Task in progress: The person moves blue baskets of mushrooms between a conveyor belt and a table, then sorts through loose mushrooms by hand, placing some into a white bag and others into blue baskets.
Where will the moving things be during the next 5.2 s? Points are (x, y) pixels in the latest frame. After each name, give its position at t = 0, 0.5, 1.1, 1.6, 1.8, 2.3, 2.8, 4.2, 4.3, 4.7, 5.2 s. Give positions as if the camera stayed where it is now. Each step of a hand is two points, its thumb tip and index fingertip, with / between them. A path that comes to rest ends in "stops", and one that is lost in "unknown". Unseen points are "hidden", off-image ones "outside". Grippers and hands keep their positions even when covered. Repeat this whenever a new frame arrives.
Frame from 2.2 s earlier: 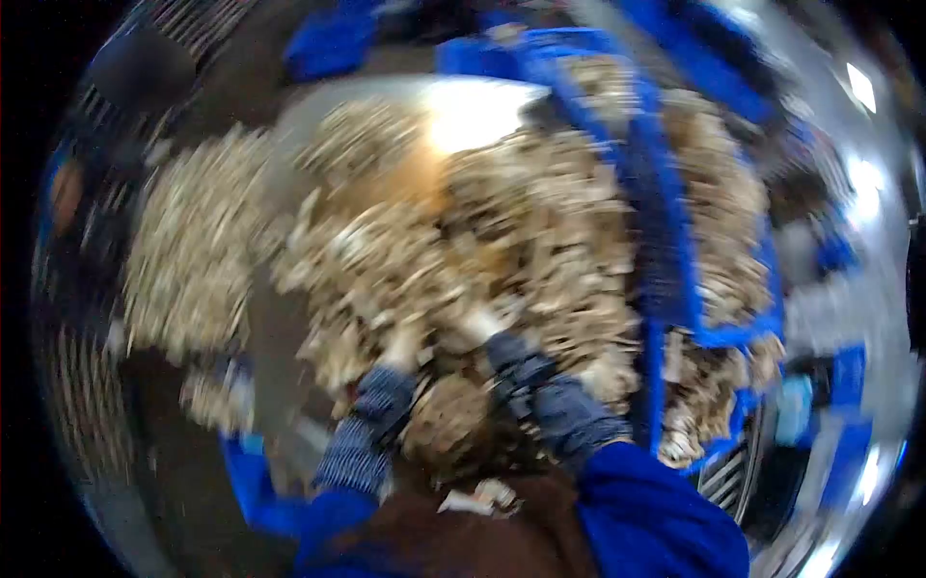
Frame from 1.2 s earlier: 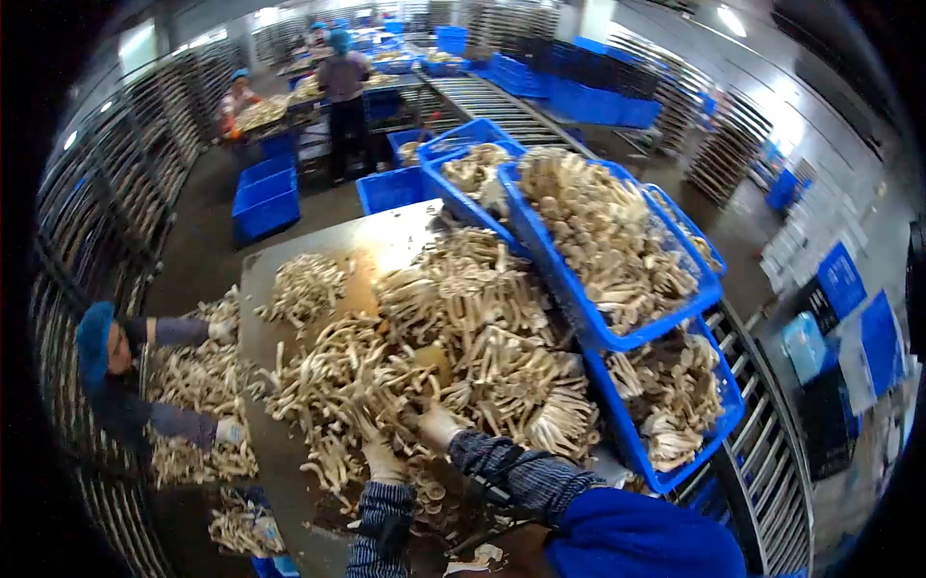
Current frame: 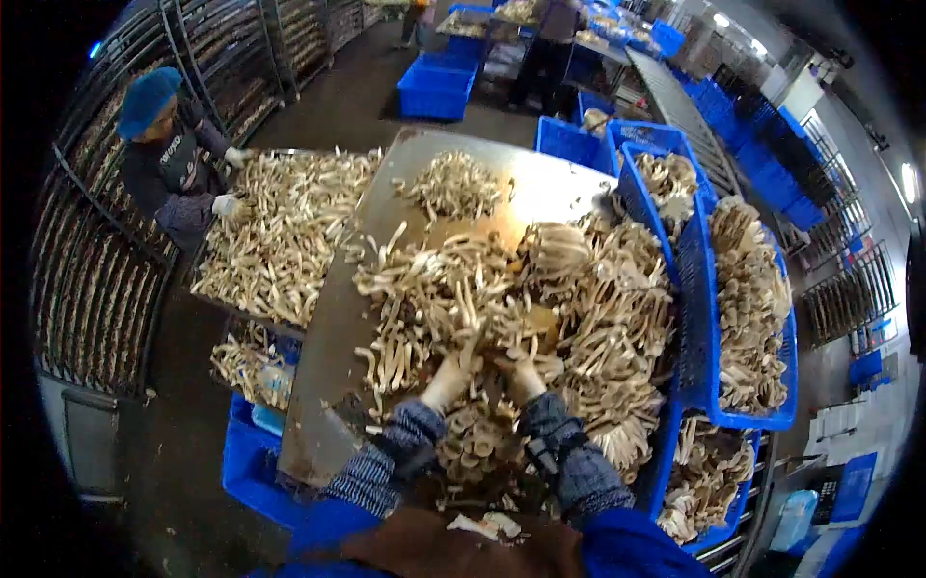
pile of loose long-stemmed mushrooms: (438, 301) (442, 305) (438, 282) (436, 276) (437, 272) (437, 267) (433, 278) (443, 275) (455, 285) (449, 291) (449, 290)
left hand: (478, 358)/(474, 334) (429, 341)/(406, 328) (450, 340)/(445, 321) (459, 347)/(458, 334) (438, 325)/(437, 320) (465, 342)/(459, 334) (428, 382)/(419, 369) (476, 340)/(476, 331) (453, 330)/(465, 336) (492, 370)/(480, 355) (447, 349)/(452, 351)
right hand: (505, 347)/(497, 337) (545, 332)/(539, 329) (529, 346)/(524, 330) (471, 326)/(473, 317) (496, 326)/(502, 316) (482, 339)/(479, 311) (496, 315)/(513, 295) (529, 327)/(523, 317) (531, 339)/(541, 327) (496, 372)/(498, 358) (536, 340)/(553, 332)

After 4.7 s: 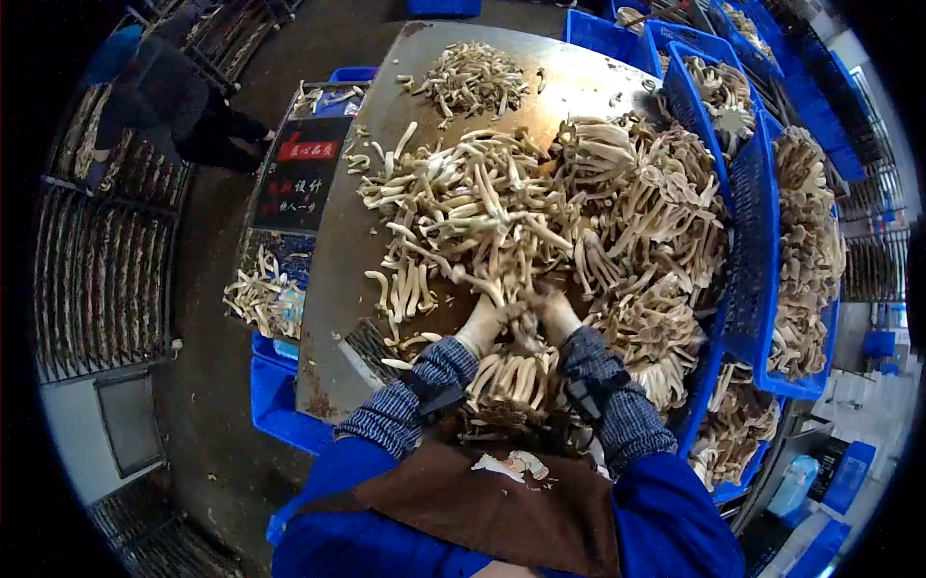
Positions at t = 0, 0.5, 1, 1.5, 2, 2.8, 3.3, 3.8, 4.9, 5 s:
cluster of pale-stemmed mushrooms: hidden hidden (515, 375) (515, 375) (512, 372) (512, 312) (516, 285) (522, 284) (500, 301) (504, 300)
left hand: (522, 296)/(508, 274) (469, 272)/(474, 272) (519, 292)/(525, 292) (505, 276)/(504, 272) (495, 373)/(494, 333) (511, 309)/(518, 303) (495, 304)/(496, 289) (509, 309)/(504, 280) (482, 298)/(497, 292) (488, 299)/(501, 297)
right hand: (526, 297)/(528, 279) (572, 258)/(592, 248) (549, 300)/(544, 284) (533, 282)/(530, 272) (535, 378)/(529, 328) (532, 301)/(547, 270) (528, 293)/(535, 273) (516, 306)/(510, 282) (534, 290)/(528, 275) (526, 291)/(523, 276)

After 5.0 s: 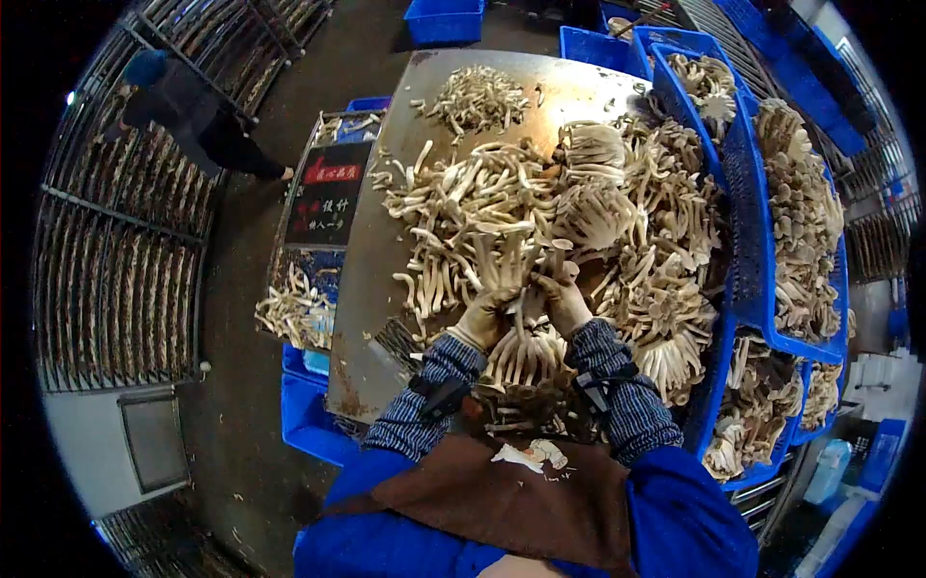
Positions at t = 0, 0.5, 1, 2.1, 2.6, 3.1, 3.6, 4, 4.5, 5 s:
pile of loose long-stemmed mushrooms: (470, 210) (470, 210) (470, 210) (463, 221) (461, 227) (460, 218) (464, 217) (463, 225) (452, 231) (454, 245)
cluster of pale-stemmed mushrooms: (514, 267) (490, 272) (436, 334) hidden hidden hidden hidden hidden hidden hidden
left hand: (504, 282)/(516, 280) (495, 291)/(507, 288) (481, 323)/(477, 300) (490, 285)/(490, 277) (453, 301)/(445, 290) (491, 300)/(496, 274) (482, 262)/(476, 247) (475, 301)/(459, 293) (463, 309)/(470, 314) (420, 345)/(430, 342)
right hand: (538, 275)/(535, 262) (541, 286)/(525, 260) (502, 308)/(488, 288) (517, 283)/(517, 268) (502, 209)/(504, 193) (520, 215)/(532, 201) (526, 234)/(537, 228) (514, 242)/(529, 228) (511, 240)/(518, 233) (491, 328)/(489, 317)

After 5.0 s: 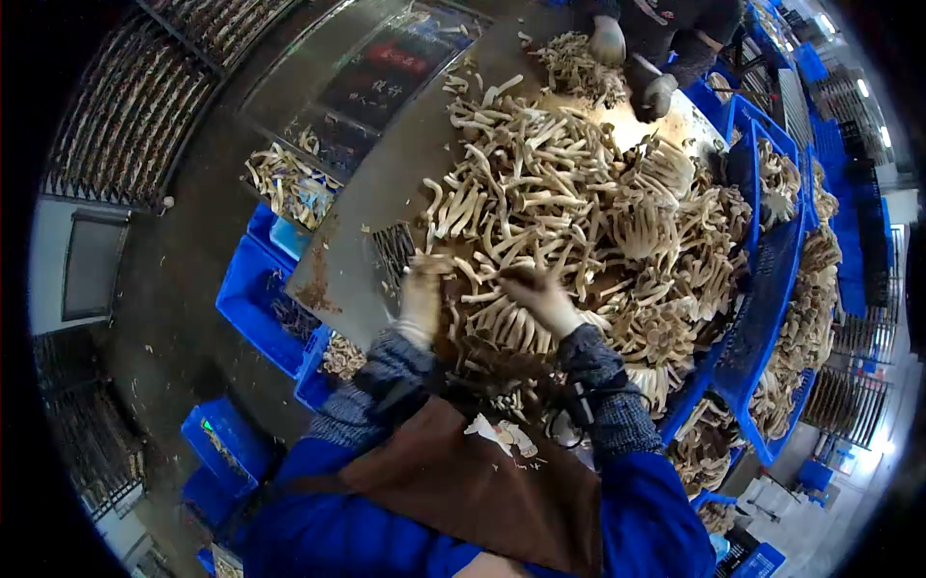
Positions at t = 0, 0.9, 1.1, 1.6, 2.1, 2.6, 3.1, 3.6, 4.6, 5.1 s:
pile of loose long-stemmed mushrooms: (521, 181) (534, 184) (531, 176) (535, 179) (537, 175) (563, 182) (555, 183) (535, 175) (528, 196) (532, 192)
left hand: (432, 264)/(441, 264) (483, 295)/(475, 273) (511, 291)/(514, 274) (514, 262)/(525, 255) (524, 273)/(519, 259) (532, 264)/(532, 251) (534, 266)/(525, 232) (522, 257)/(521, 237) (497, 276)/(486, 266) (529, 298)/(532, 291)
right hand: (517, 280)/(516, 267) (528, 327)/(531, 293) (538, 308)/(554, 281) (543, 289)/(563, 266) (544, 277)/(545, 258) (558, 272)/(565, 261) (552, 269)/(562, 252) (567, 266)/(566, 251) (521, 343)/(518, 304) (542, 300)/(544, 282)

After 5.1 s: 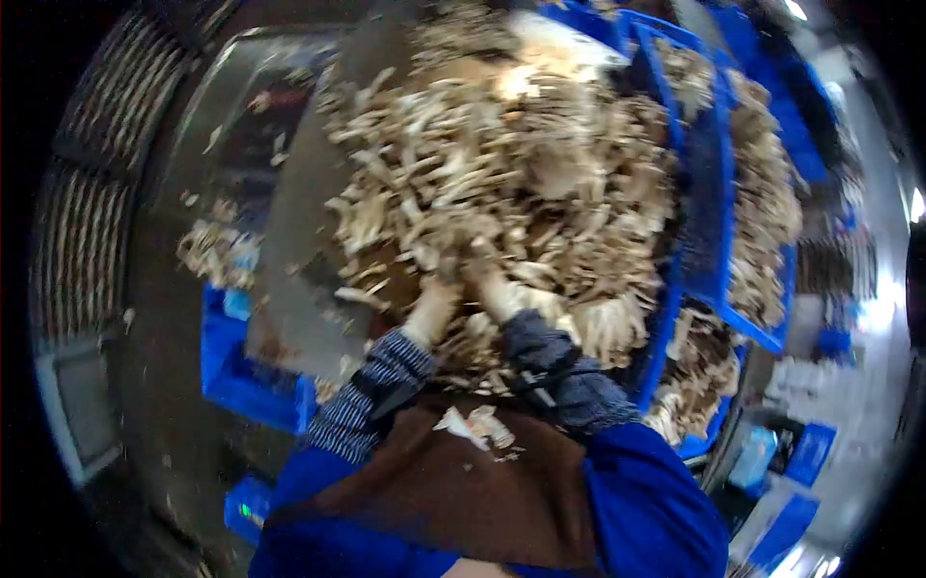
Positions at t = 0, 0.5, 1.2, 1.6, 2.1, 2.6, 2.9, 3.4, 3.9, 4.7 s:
pile of loose long-stemmed mushrooms: (427, 173) (448, 170) (452, 173) (508, 188) (534, 228) (556, 251) (532, 234) (530, 200) (507, 187) (445, 161)
left hand: (458, 276)/(461, 268) (426, 254)/(420, 253) (434, 288)/(419, 286) (483, 271)/(474, 244) (501, 278)/(509, 273) (523, 281)/(529, 283) (515, 279)/(519, 279) (486, 253)/(496, 259) (485, 291)/(487, 271) (448, 265)/(446, 256)
right hand: (478, 273)/(474, 254) (508, 231)/(517, 221) (476, 317)/(463, 295) (503, 272)/(507, 241) (540, 269)/(528, 259) (542, 289)/(542, 271) (521, 280)/(519, 265) (526, 275)/(531, 252) (497, 288)/(485, 262) (488, 247)/(497, 238)

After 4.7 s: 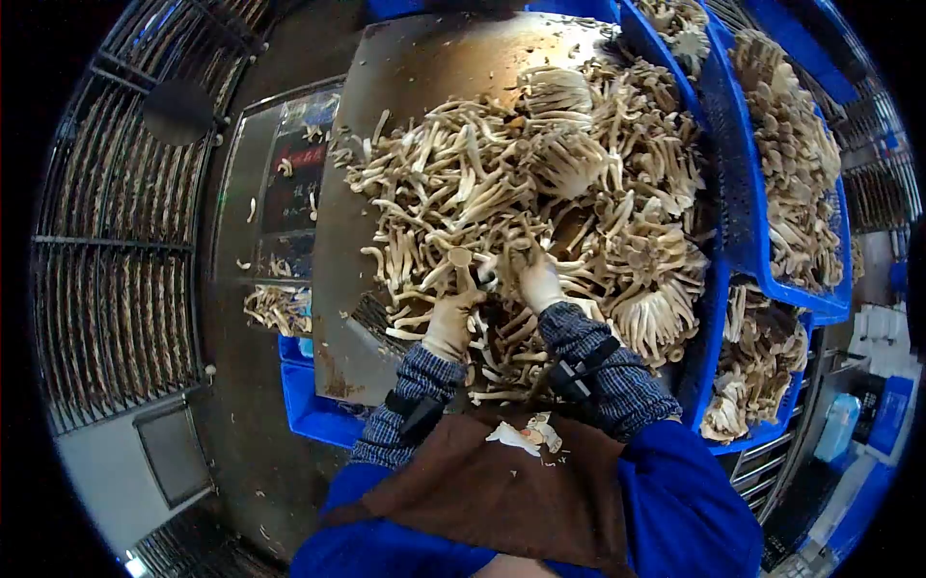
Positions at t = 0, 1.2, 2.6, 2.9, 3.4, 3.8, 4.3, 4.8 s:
pile of loose long-stemmed mushrooms: (441, 195) (435, 185) (416, 127) stops
left hand: (475, 289)/(473, 281) (450, 252)/(442, 255) (500, 259)/(480, 232) (457, 224)/(464, 221) (451, 234)/(452, 228) (414, 269)/(418, 271) (472, 247)/(480, 243) (374, 415)/(378, 421)
right hand: (513, 264)/(523, 252) (484, 238)/(510, 190) (541, 215)/(541, 191) (472, 212)/(467, 203) (539, 143)/(522, 131) (544, 170)/(551, 149) (481, 259)/(472, 229) (574, 172)/(588, 148)

